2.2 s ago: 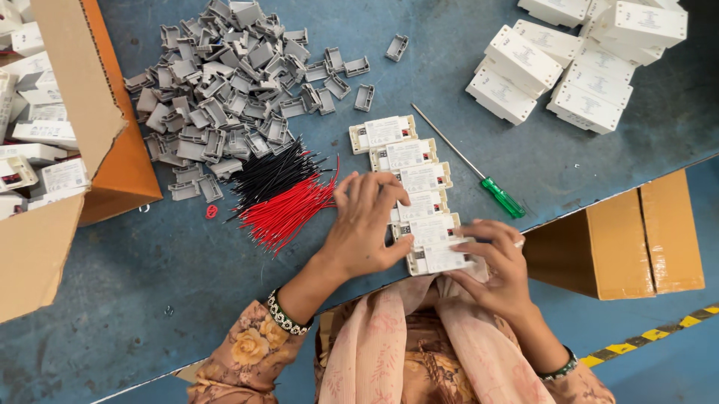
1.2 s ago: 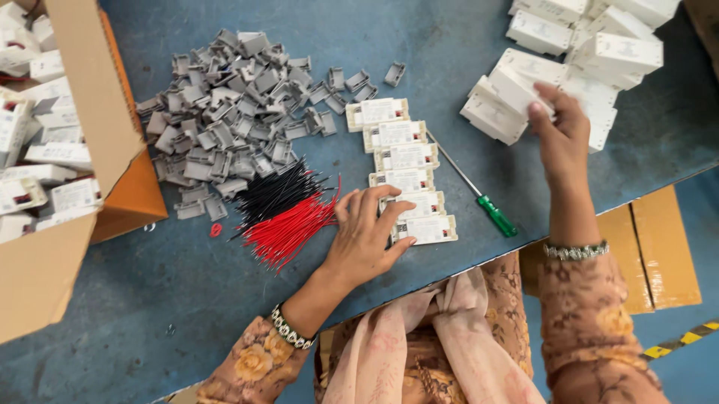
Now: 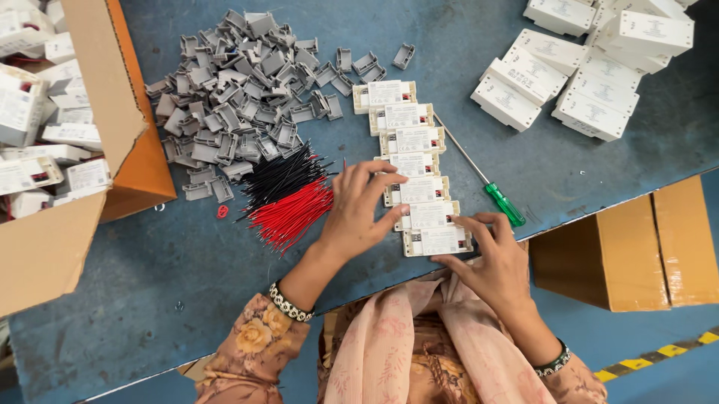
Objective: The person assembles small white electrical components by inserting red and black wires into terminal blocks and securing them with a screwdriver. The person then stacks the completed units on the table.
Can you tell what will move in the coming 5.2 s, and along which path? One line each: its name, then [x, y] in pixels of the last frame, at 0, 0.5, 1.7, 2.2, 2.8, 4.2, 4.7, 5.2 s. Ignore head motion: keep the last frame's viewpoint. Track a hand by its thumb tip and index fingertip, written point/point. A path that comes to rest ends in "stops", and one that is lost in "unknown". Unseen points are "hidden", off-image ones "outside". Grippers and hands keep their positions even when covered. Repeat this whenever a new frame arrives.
white electrical module: [437, 241] [424, 224] [421, 241] [418, 249] stops
white electrical module: [427, 215] [413, 200] [415, 214] [413, 222] stops
white electrical module: [419, 191] [404, 176] [410, 189] [408, 197] stops
white electrical module: [409, 166] [395, 151] [405, 166] [403, 172] stops
white electrical module: [412, 141] [412, 141] [400, 142] [398, 148] stops
green-handled screwdriver: [482, 177] [482, 177] [482, 177] [482, 177] [472, 176] [555, 189] [561, 235] [554, 234]
bunch of black wires: hidden hidden hidden hidden [291, 176] [369, 237] [377, 244] [373, 245]
left hand: [405, 209]/[401, 180] [342, 69]/[336, 53] [389, 198]/[368, 156] [280, 202]/[267, 187] [290, 180]/[280, 173] [374, 242]/[373, 230] [382, 251]/[373, 242] [381, 249]/[371, 244]
right hand: [439, 259]/[460, 219] [446, 91]/[427, 64] [467, 198]/[434, 146] [483, 222]/[484, 198] [467, 211]/[479, 193] [611, 188]/[611, 191] [671, 241]/[604, 241] [675, 246]/[601, 244]

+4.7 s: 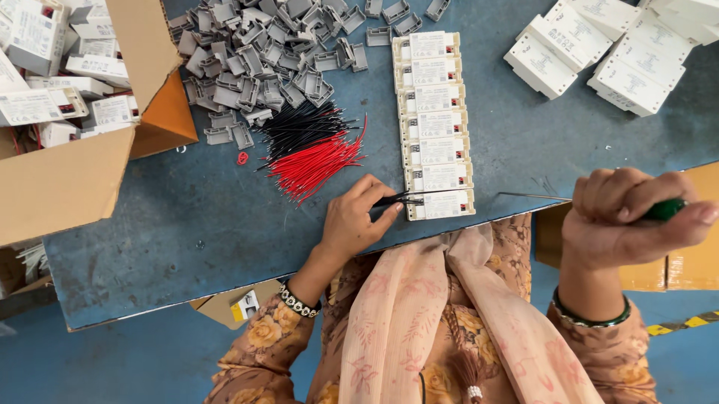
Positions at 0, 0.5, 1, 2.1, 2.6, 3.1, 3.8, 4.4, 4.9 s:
green-handled screwdriver: [590, 202] [582, 200] [540, 215] [488, 210] [473, 215] [477, 210] [503, 170] [487, 169] [478, 175]
bunch of black wires: [394, 199] [390, 199] [389, 201] [390, 206] [392, 209] [395, 207] [393, 167] [394, 170] [401, 173]
left hand: [398, 205]/[391, 196] [398, 203]/[388, 198] [396, 207]/[385, 202] [397, 210]/[387, 205] [399, 214]/[389, 206] [400, 212]/[391, 202] [395, 173]/[398, 162] [400, 181]/[392, 169] [404, 181]/[398, 170]
right hand: [713, 214]/[635, 212] [717, 218]/[632, 214] [694, 228]/[596, 232] [604, 213]/[529, 231] [572, 227]/[508, 242] [583, 214]/[520, 232] [630, 157]/[550, 178] [599, 151]/[526, 180] [575, 171]/[510, 191]

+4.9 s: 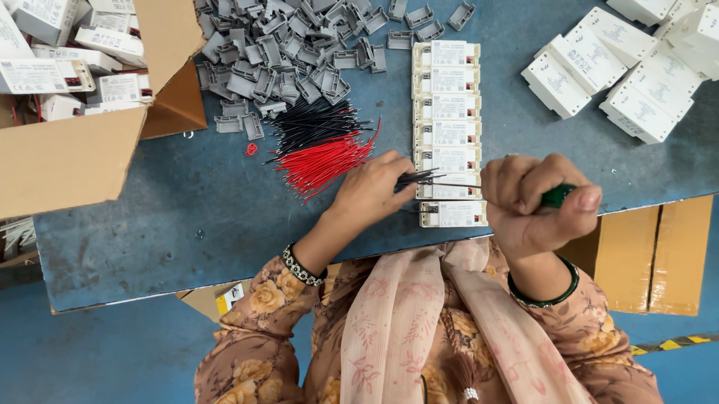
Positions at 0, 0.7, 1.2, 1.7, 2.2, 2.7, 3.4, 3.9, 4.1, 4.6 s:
green-handled screwdriver: [501, 190] [501, 192] [529, 166] [510, 143] [503, 144] [490, 149] [524, 128] [516, 101] [512, 97] [505, 98]
bunch of black wires: [411, 178] [413, 182] [402, 154] [395, 148] [395, 147] [399, 148] [389, 106] [403, 118] stops
left hand: [413, 187]/[408, 175] [416, 191]/[409, 178] [404, 159]/[398, 155] [403, 156]/[391, 148] [403, 155]/[392, 148] [405, 156]/[393, 148] [391, 115]/[382, 114] [412, 128]/[404, 117] [409, 127]/[400, 119] [407, 127]/[398, 120]
right hand: [604, 196]/[529, 209] [600, 201]/[526, 213] [658, 161]/[566, 180] [625, 126]/[546, 155] [602, 125]/[528, 158] [571, 131]/[518, 163] [652, 101]/[561, 138] [640, 59]/[552, 105] [628, 52]/[544, 100] [610, 55]/[535, 103]

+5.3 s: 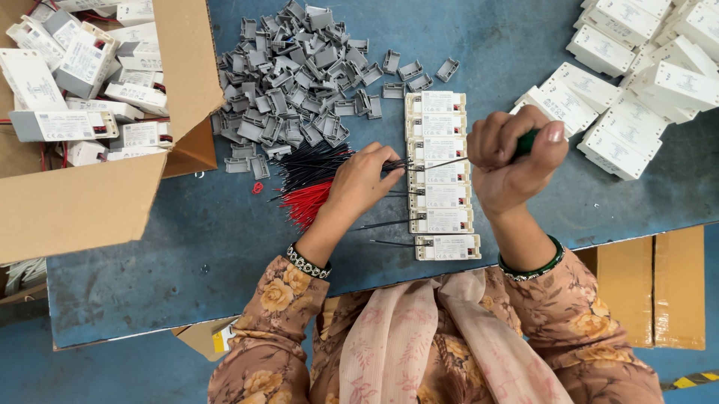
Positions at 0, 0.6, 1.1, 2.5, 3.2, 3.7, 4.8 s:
green-handled screwdriver: [483, 155] [468, 158] [499, 130] [483, 112] [472, 115] [461, 116] [478, 74]
bunch of black wires: [395, 166] [399, 168] [393, 124] [399, 143] [399, 145] [403, 145] [398, 114]
left hand: [401, 173]/[393, 166] [403, 176]/[395, 169] [393, 130]/[392, 127] [404, 150]/[399, 142] [404, 152]/[399, 144] [411, 150]/[404, 143] [406, 121]/[402, 114]
right hand: [563, 128]/[508, 159] [532, 134]/[494, 165] [591, 89]/[528, 129] [568, 66]/[515, 107] [543, 65]/[500, 109] [523, 71]/[488, 111] [554, 14]/[508, 63]

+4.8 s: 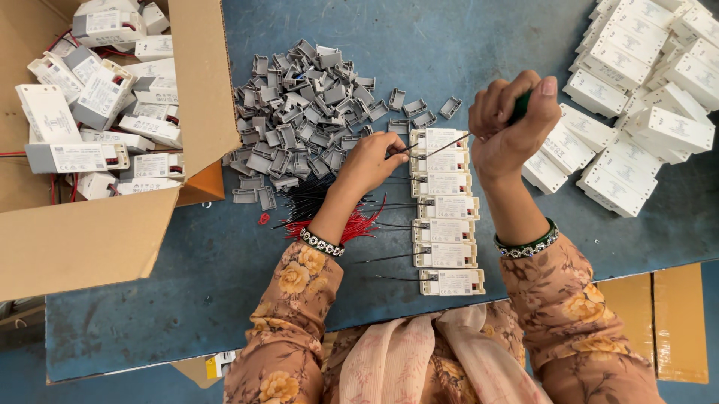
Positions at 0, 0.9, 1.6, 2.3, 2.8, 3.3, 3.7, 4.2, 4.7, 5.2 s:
green-handled screwdriver: [480, 129] [472, 131] [468, 131] [488, 114] [483, 95] [477, 96] [471, 98] [467, 101] [494, 109] [607, 252]
bunch of black wires: [398, 151] [400, 155] [403, 155] [396, 124] [395, 125] [398, 131] [401, 131] [404, 132] [375, 125] [323, 184]
left hand: [405, 159]/[401, 152] [407, 159]/[400, 155] [409, 160]/[402, 154] [403, 135]/[398, 133] [404, 131]/[399, 126] [402, 135]/[400, 130] [405, 136]/[402, 130] [405, 135]/[404, 132] [373, 140]/[372, 126] [333, 188]/[326, 180]
right hand: [554, 82]/[508, 119] [539, 88]/[499, 122] [531, 90]/[494, 122] [572, 60]/[520, 102] [562, 39]/[513, 78] [548, 39]/[507, 78] [533, 41]/[497, 82] [525, 50]/[490, 87] [584, 61]/[528, 89] outside/[648, 247]

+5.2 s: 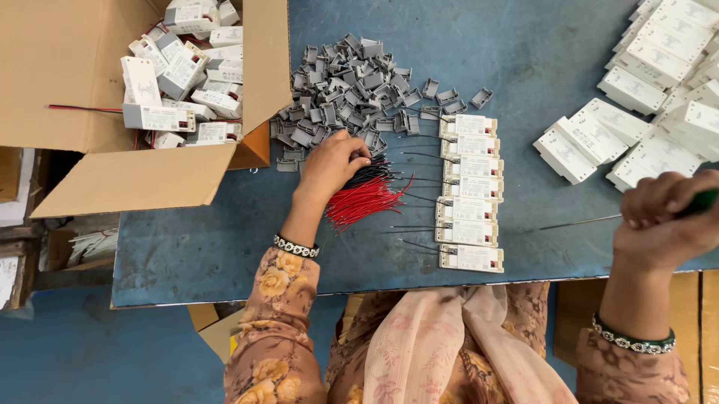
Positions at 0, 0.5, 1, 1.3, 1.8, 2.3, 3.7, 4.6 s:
green-handled screwdriver: [629, 215] [614, 235] [617, 248] [622, 250] [618, 249] [613, 250] [611, 248] [617, 250]
bunch of red wires: hidden [358, 199] [364, 204] [366, 203] [341, 176] [333, 170] [332, 206] [337, 187]
left hand: [369, 162]/[364, 155] [362, 216]/[352, 195] [362, 220]/[356, 202] [363, 217]/[357, 204] [336, 184]/[339, 188] [332, 179]/[339, 181] [337, 225]/[334, 213] [337, 192]/[334, 195]
right hand: outside/[672, 212] [713, 218]/[660, 228] [710, 243]/[661, 248] [715, 250]/[669, 256] [710, 249]/[667, 256] [703, 255]/[660, 255] [709, 248]/[656, 251] outside/[655, 253]

